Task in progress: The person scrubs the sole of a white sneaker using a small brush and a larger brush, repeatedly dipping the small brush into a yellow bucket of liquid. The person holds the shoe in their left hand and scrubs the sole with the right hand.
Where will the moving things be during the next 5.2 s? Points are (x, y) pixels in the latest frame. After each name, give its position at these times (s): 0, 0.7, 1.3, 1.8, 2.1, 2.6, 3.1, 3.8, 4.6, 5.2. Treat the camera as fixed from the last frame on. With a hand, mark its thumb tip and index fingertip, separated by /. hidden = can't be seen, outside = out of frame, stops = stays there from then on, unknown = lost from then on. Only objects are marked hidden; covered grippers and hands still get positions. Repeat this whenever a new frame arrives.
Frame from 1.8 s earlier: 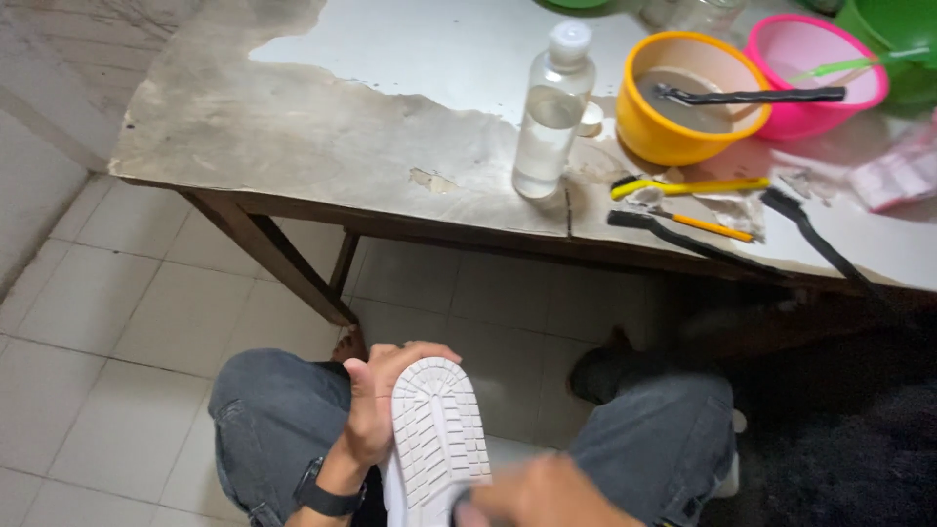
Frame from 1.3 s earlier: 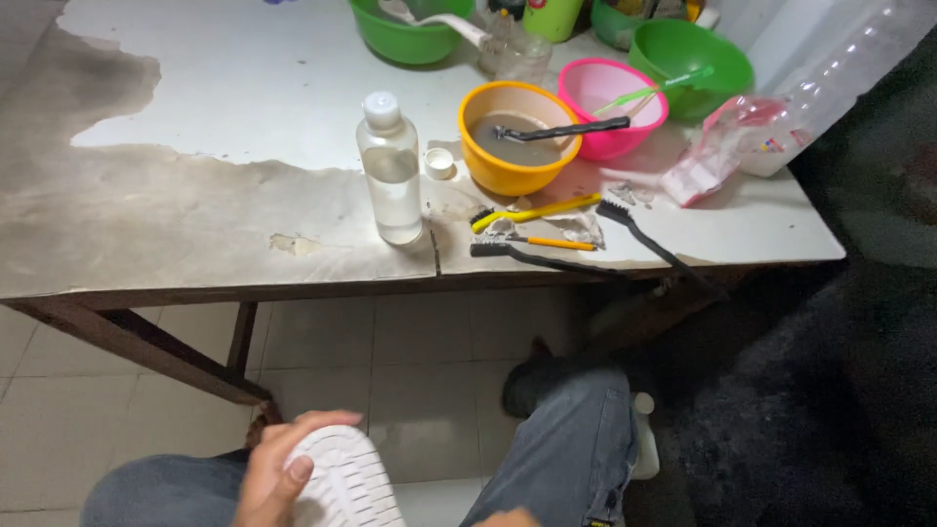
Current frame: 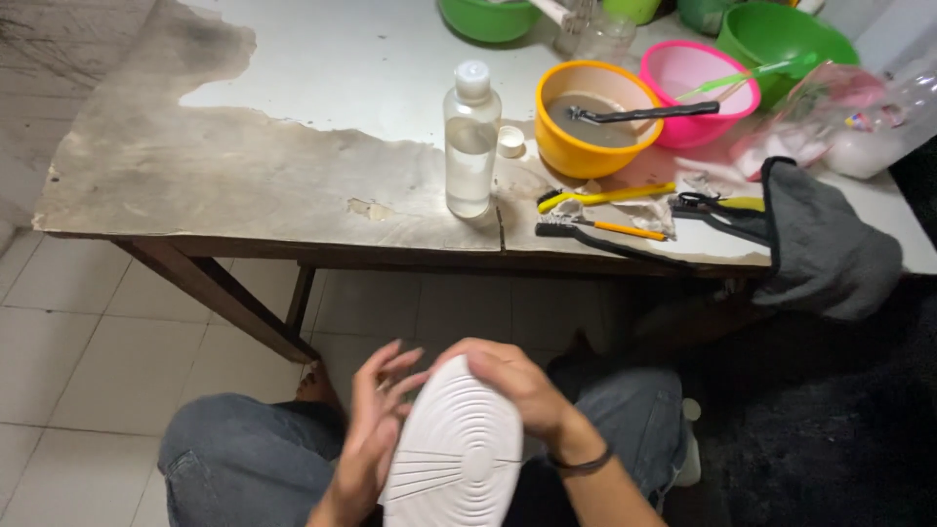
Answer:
white sneaker: (457, 451) (407, 442) (399, 460) (400, 474) (411, 484) (417, 491) (420, 494) (411, 491) (417, 496) (416, 504)
small black brush: (609, 244) (615, 215) (653, 111) (554, 319) (484, 465) (474, 453) (461, 455) (452, 488) (454, 500) (449, 503)
left hand: (387, 435)/(396, 357) (376, 409)/(427, 357) (375, 366)/(425, 351) (380, 355)/(423, 347) (396, 357)/(434, 352) (409, 362)/(445, 358) (413, 369)/(448, 363) (396, 369)/(434, 363) stops
right hand: (470, 357)/(441, 370) (628, 223)/(627, 212) (662, 108)/(673, 97) (519, 341)/(549, 341) (458, 438)/(490, 455) (449, 430)/(475, 448) (434, 427)/(464, 448) (428, 456)/(458, 480) (424, 467)/(458, 492) (424, 469)/(457, 502)

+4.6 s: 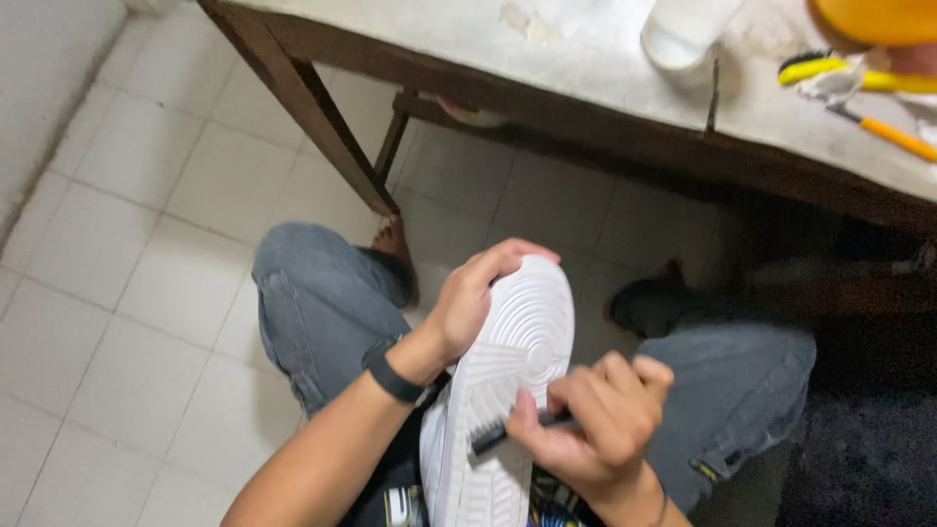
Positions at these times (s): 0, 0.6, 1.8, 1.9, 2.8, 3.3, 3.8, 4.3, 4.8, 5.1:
white sneaker: (498, 395) (495, 402) (505, 397) (503, 394) (509, 389) (506, 389) (491, 386) (489, 381) stops
small black brush: (548, 419) (541, 421) (575, 389) (583, 399) (597, 388) (590, 388) (634, 365) (594, 378) (613, 363) (646, 345)
left hand: (512, 262)/(554, 266) (506, 264)/(550, 269) (529, 269)/(575, 277) (522, 266)/(567, 272) (521, 269)/(568, 274) (517, 269)/(561, 273) (493, 258)/(538, 265) (488, 257)/(531, 261) stops
right hand: (524, 377)/(556, 414) (525, 380)/(554, 424) (562, 357)/(586, 391) (566, 365)/(589, 394) (582, 351)/(603, 379) (580, 350)/(601, 375) (605, 331)/(625, 363) (577, 338)/(598, 371) (572, 335)/(598, 365) (609, 316)/(630, 343)

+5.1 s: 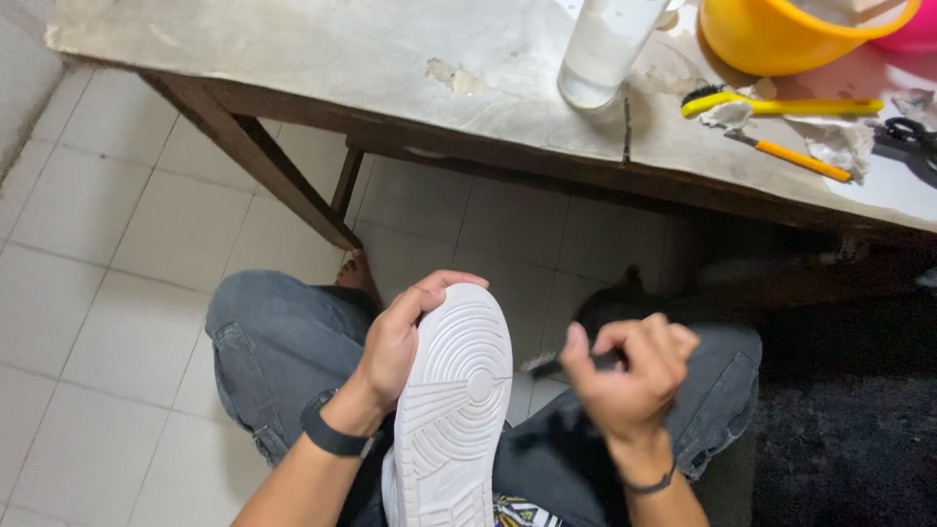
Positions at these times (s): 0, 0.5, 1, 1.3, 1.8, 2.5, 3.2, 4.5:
white sneaker: (449, 413) (458, 414) (462, 418) (459, 418) (462, 417) (453, 415) (453, 430) (455, 442)
small black brush: (600, 360) (561, 396) (548, 401) (553, 405) (544, 423) (557, 432) (512, 463) (512, 460)
left hand: (437, 295)/(484, 292) (448, 293)/(493, 293) (457, 298)/(501, 297) (451, 298)/(498, 299) (459, 293)/(500, 293) (447, 295)/(491, 294) stops
right hand: (564, 335)/(585, 360) (542, 364)/(557, 397) (529, 370)/(552, 397) (530, 374)/(556, 401) (523, 388)/(551, 416) (526, 404)/(552, 436) (495, 426)/(522, 460) (485, 426)/(509, 460)

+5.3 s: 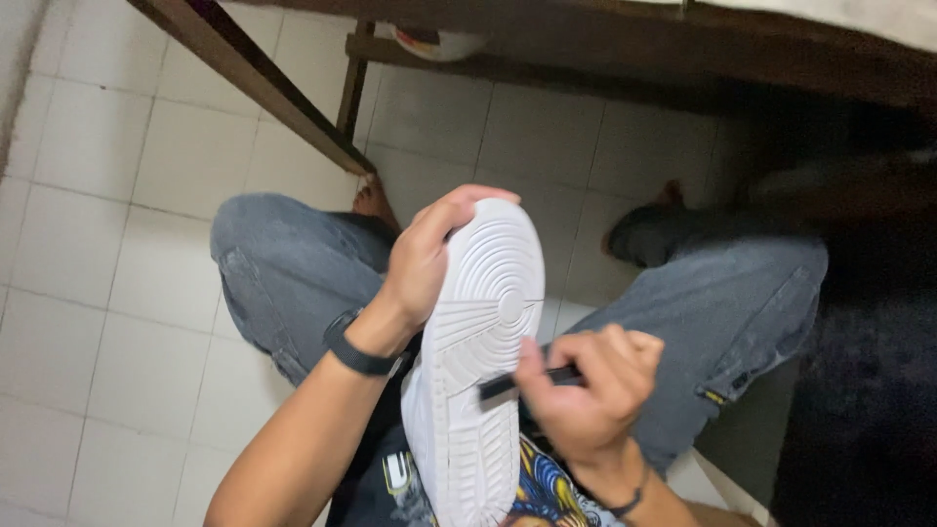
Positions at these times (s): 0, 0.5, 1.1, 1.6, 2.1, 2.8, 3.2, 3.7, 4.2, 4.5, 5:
white sneaker: (473, 363) (471, 362) (477, 363) (485, 345) (508, 319) (517, 313) (491, 304) (483, 303) (494, 315) (484, 315) (492, 320)
small black brush: (553, 376) (568, 377) (552, 412) (661, 327) (691, 288) (760, 245) (614, 264) (645, 255) (624, 263) (637, 265) (634, 271)
left hand: (467, 205)/(514, 205) (467, 206)/(515, 202) (479, 209)/(526, 206) (487, 212)/(540, 205) (520, 191)/(577, 193) (521, 190)/(585, 193) (488, 196)/(550, 191) (477, 189)/(541, 185) (490, 197)/(550, 192) (474, 199)/(537, 193) (491, 200)/(550, 195)
right hand: (519, 344)/(545, 377) (534, 344)/(560, 380) (542, 366)/(569, 405) (608, 299)/(625, 336) (663, 257)/(683, 299) (730, 210)/(754, 254) (585, 221)/(614, 261) (616, 220)/(637, 257) (604, 223)/(624, 264) (617, 224)/(635, 264) (620, 229)/(636, 271)

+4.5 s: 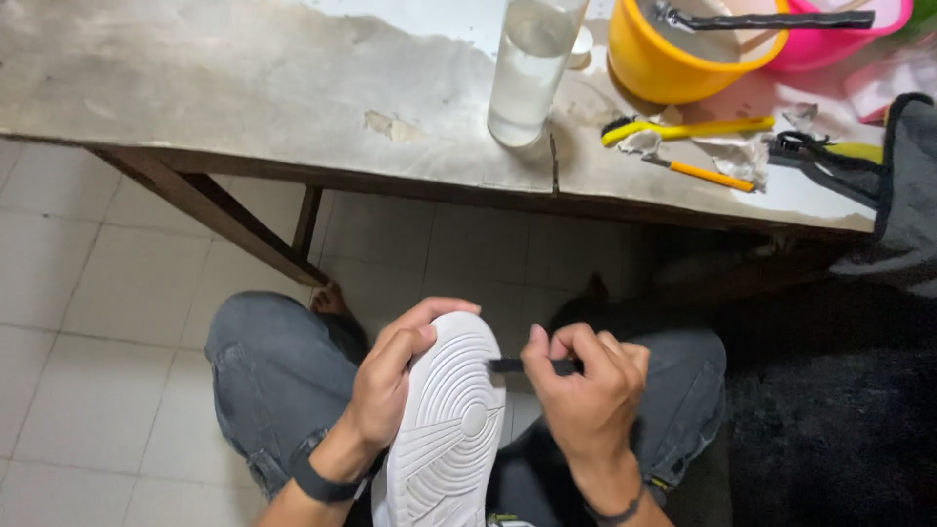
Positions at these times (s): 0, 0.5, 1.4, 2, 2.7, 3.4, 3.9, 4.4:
white sneaker: (442, 425) (449, 428) (464, 435) (467, 433) (465, 429) (450, 358) (453, 368) (457, 403)
small black brush: (558, 367) (557, 373) (555, 356) (558, 326) (534, 344) (755, 6) outside outside
left hand: (427, 330)/(475, 319) (440, 329)/(486, 319) (449, 327)/(503, 326) (451, 325)/(507, 325) (435, 321)/(500, 324) (412, 334)/(467, 317) (412, 333)/(477, 318) (425, 334)/(483, 314)
right hand: (539, 336)/(556, 368) (542, 340)/(558, 373) (526, 328)/(550, 357) (521, 314)/(546, 336) (503, 318)/(526, 344) outside outside (874, 64)/(878, 89)

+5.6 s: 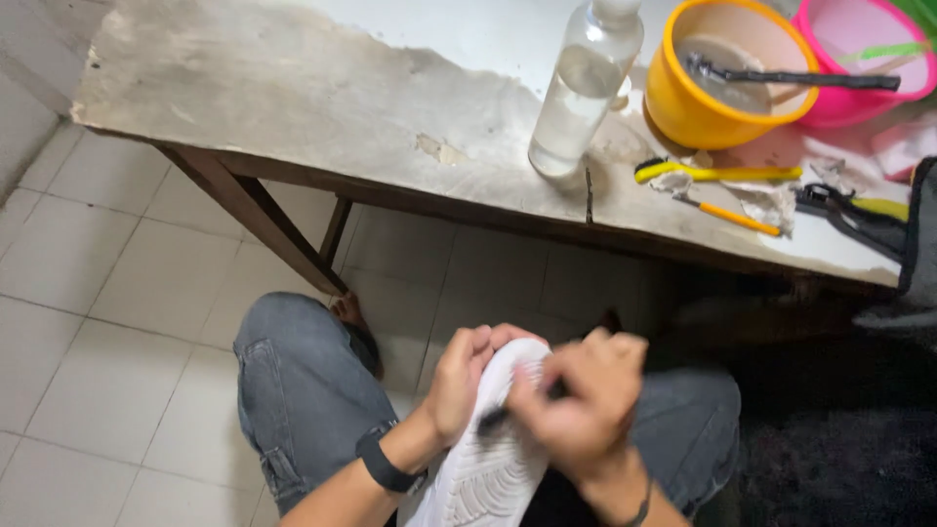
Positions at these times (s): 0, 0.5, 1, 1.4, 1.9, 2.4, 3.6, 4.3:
small black brush: (545, 394) (559, 376) (550, 375) (580, 326) (585, 320) (604, 334) (577, 359) (595, 378)
left hand: (486, 333)/(542, 350) (491, 334)/(545, 353) (496, 336)/(538, 351) (489, 335)/(534, 345) (486, 331)/(536, 341) (481, 341)/(535, 352) (484, 355)/(528, 352) (465, 350)/(517, 349)
right hand: (532, 353)/(555, 383) (541, 337)/(564, 368) (535, 335)/(559, 358) (544, 317)/(567, 339) (554, 307)/(574, 331) (581, 308)/(598, 340) (561, 331)/(576, 362) (576, 343)/(593, 373)

